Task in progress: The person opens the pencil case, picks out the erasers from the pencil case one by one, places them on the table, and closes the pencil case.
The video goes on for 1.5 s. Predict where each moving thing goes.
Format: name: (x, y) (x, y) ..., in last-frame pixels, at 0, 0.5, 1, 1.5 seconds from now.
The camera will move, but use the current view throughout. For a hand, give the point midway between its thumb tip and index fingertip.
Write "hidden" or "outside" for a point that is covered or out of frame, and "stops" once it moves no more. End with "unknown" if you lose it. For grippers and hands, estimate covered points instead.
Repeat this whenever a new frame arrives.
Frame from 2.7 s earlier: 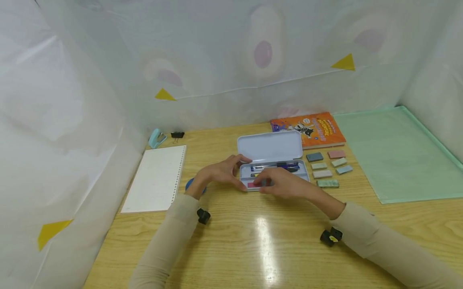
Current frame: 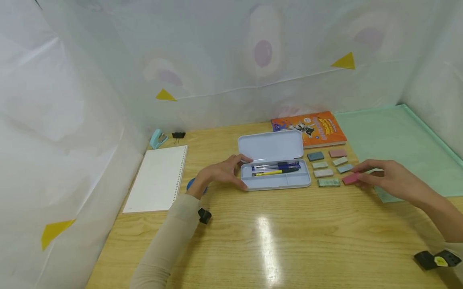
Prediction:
right hand: (356, 173) (360, 162) (322, 139) (303, 124)

